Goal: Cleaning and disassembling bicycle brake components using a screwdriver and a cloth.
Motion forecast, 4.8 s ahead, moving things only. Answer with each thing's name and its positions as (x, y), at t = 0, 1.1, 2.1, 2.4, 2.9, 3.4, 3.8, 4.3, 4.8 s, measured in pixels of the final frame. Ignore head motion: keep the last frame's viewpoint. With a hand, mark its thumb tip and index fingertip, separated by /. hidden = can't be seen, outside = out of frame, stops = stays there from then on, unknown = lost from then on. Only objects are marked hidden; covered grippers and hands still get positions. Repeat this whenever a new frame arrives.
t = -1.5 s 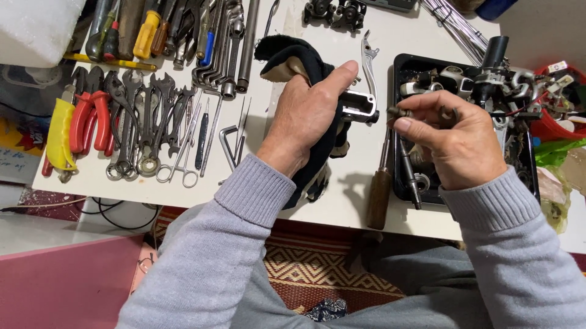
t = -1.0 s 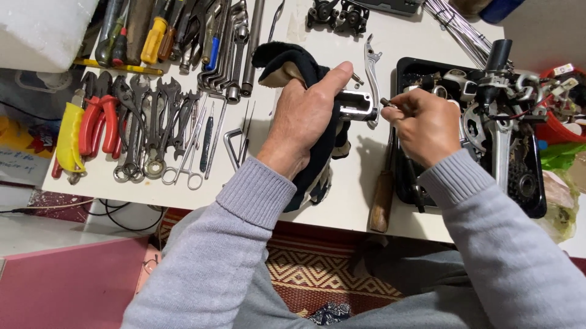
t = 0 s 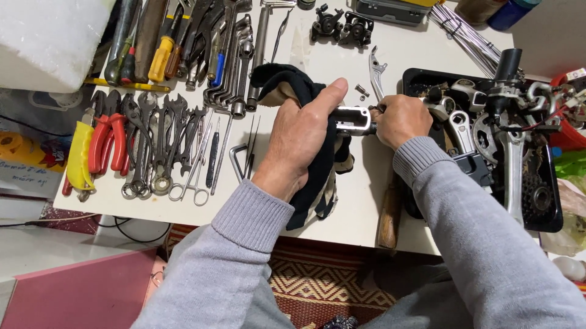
black and beige cloth: (316, 137) (337, 159) (339, 156) (349, 151) (346, 158) (341, 149) (344, 148) (354, 148) (365, 126)
black brake master cylinder: (352, 121) (372, 125) (391, 115) (401, 99) (405, 91) (389, 120) (388, 133) (387, 143) (390, 151)
left hand: (338, 87)/(338, 122) (342, 84)/(357, 104) (333, 88)/(360, 103) (338, 87)/(352, 118) (343, 92)/(346, 124) (328, 72)/(365, 98) (331, 73)/(380, 82) (342, 86)/(390, 94) (377, 136)/(380, 123)
right hand: (377, 117)/(381, 111) (380, 147)/(375, 127) (431, 100)/(414, 121) (447, 85)/(420, 98) (454, 77)/(419, 106) (424, 92)/(415, 122) (410, 106)/(414, 125) (403, 112)/(403, 129) (397, 108)/(403, 134)

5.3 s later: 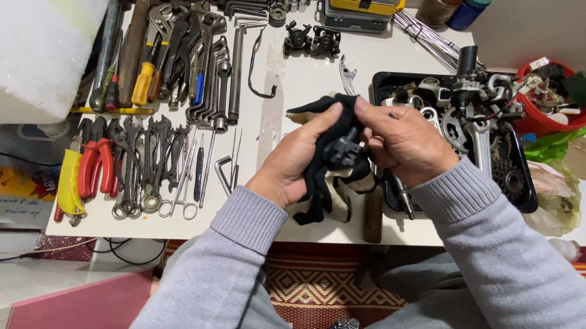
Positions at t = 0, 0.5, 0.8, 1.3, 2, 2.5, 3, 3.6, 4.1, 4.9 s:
black and beige cloth: (325, 164) (315, 157) (311, 158) (310, 158) (302, 161) (306, 162) (312, 161) (308, 160) (300, 158) (298, 155)
black brake master cylinder: (343, 146) (304, 115) (297, 116) (297, 116) (288, 119) (295, 120) (307, 121) (309, 121) (305, 120) (314, 127)
wooden-handled screwdriver: (374, 194) (374, 194) (374, 194) (374, 194) (374, 194) (374, 194) (374, 194) (378, 191) (382, 236) (385, 241)
small open-ended wrench: hidden hidden hidden hidden (349, 198) (343, 193) (338, 189) stops
left hand: (333, 110)/(348, 124) (281, 80)/(303, 93) (273, 80)/(298, 96) (275, 81)/(298, 93) (268, 79)/(288, 96) (276, 81)/(292, 96) (285, 83)/(300, 98) (287, 80)/(304, 95) (285, 79)/(305, 99) (294, 82)/(318, 99)
right hand: (363, 98)/(364, 130) (358, 129)/(353, 127) (332, 161)/(335, 156) (338, 174)/(337, 168) (330, 165)/(336, 162) (329, 176)/(339, 176) (369, 213)/(372, 185) (368, 218)/(384, 186) (416, 288)/(386, 246) (428, 292)/(405, 249)

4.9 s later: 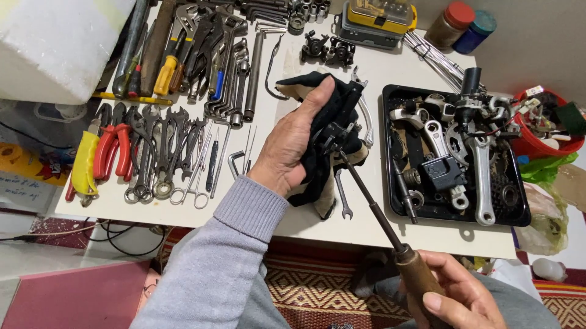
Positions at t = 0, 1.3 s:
right hand: (430, 300)/(409, 258) (442, 301)/(407, 264)

